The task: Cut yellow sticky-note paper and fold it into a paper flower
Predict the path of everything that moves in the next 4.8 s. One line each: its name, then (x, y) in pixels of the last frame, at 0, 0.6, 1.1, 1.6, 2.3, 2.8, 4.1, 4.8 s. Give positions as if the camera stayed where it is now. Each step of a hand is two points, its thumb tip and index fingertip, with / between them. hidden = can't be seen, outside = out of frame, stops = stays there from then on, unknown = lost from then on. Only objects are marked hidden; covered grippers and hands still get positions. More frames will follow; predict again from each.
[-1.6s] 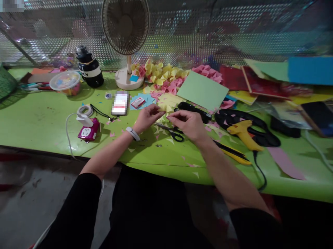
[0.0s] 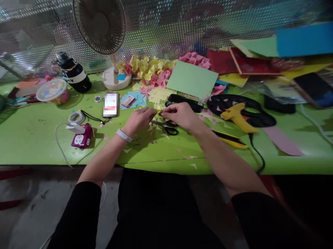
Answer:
right hand: (158, 115)/(161, 117) (161, 110)/(161, 112) (160, 112)/(158, 107) (160, 110)/(157, 110) (161, 109)/(159, 110) (162, 110)/(161, 112) (162, 112)/(163, 115) (162, 113)/(162, 114)

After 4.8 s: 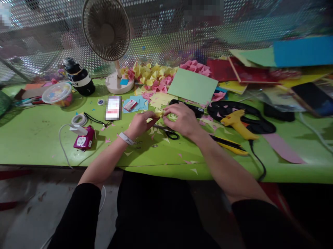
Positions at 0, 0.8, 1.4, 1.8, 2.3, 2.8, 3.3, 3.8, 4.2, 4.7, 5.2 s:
right hand: (164, 118)/(164, 119) (165, 114)/(164, 112) (164, 116)/(162, 113) (163, 115)/(161, 114) (164, 117)/(160, 112) (161, 115)/(160, 114) (161, 115)/(160, 115) (164, 114)/(160, 111) (165, 114)/(163, 109) (164, 120)/(159, 115) (170, 110)/(166, 107)

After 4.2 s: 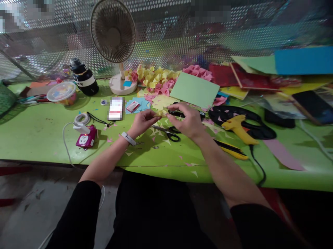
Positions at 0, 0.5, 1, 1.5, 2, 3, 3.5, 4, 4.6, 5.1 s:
yellow sticky-note paper: (162, 113) (160, 115) (156, 114) (155, 115) (135, 131) stops
left hand: (162, 119)/(156, 119) (159, 121)/(160, 117) (156, 118)/(158, 115) (152, 117)/(158, 114) (141, 109)/(147, 105) (127, 99)/(129, 96) (129, 100)/(131, 98) (132, 103)/(135, 101) (136, 106)/(139, 104) (137, 107)/(140, 105)
right hand: (167, 115)/(166, 111) (166, 121)/(161, 117) (173, 112)/(168, 109) (169, 113)/(169, 111) (165, 113)/(167, 111) (148, 119)/(148, 118) (154, 112)/(154, 112) unknown

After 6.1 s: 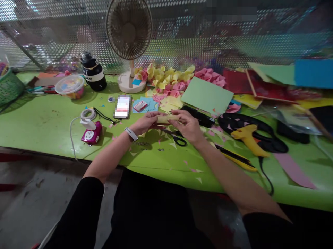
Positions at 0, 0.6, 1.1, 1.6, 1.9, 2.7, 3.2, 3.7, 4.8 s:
left hand: (162, 115)/(167, 116) (170, 124)/(172, 115) (169, 125)/(173, 116) (168, 123)/(172, 113) (169, 122)/(172, 113) (168, 123)/(169, 112) (165, 120)/(164, 109) (169, 127)/(168, 113) (170, 122)/(162, 124)
right hand: (169, 121)/(171, 122) (169, 123)/(173, 124) (169, 124)/(173, 125) (175, 117)/(178, 116) (173, 118)/(177, 120) (169, 125)/(171, 124) (174, 125)/(177, 125) (169, 127)/(174, 130) (171, 126)/(168, 126)

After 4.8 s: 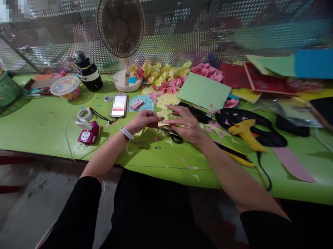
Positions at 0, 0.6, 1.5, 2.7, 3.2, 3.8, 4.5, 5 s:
yellow sticky-note paper: (163, 118) (167, 118) (169, 120) (164, 128) (155, 136) stops
yellow sticky-note paper: hidden hidden hidden hidden hidden (161, 101) (157, 116) (166, 115)
left hand: (165, 119)/(157, 122) (169, 120)/(166, 122) (170, 121)/(167, 125) (163, 127)/(161, 128) (155, 136)/(148, 137) (157, 118)/(148, 123) (157, 112)/(158, 112) (167, 117)/(168, 110)
right hand: (166, 124)/(163, 124) (168, 118)/(171, 119) (170, 116)/(172, 116) (162, 125)/(169, 132) (163, 109)/(165, 108) (162, 104)/(164, 104) (159, 120)/(158, 122) (168, 118)/(171, 117)

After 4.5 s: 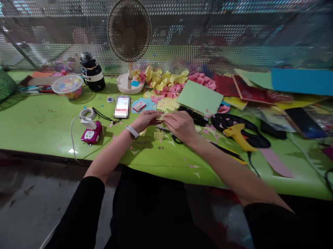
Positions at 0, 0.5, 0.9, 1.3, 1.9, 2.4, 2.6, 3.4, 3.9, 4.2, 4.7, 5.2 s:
yellow sticky-note paper: (161, 117) (171, 116) (171, 117) (171, 117) (172, 118) (170, 119) (171, 117) (170, 117) (170, 120) stops
left hand: (161, 113)/(162, 113) (172, 118)/(172, 111) (172, 121)/(172, 112) (172, 120)/(172, 112) (171, 118)/(169, 108) (168, 123)/(166, 103) (164, 120)/(164, 101) (163, 116)/(162, 106) (165, 112)/(164, 115) (168, 118)/(165, 119) (169, 122)/(167, 121) (171, 123)/(171, 122)
right hand: (164, 121)/(161, 123) (174, 118)/(176, 118) (175, 119)/(177, 118) (176, 117)/(179, 117) (175, 119)/(176, 125) (172, 122)/(173, 127) (174, 120)/(175, 125) (173, 123)/(174, 125) (174, 124)/(169, 123) (174, 124)/(168, 124) (173, 124)/(171, 125) (173, 121)/(173, 121)

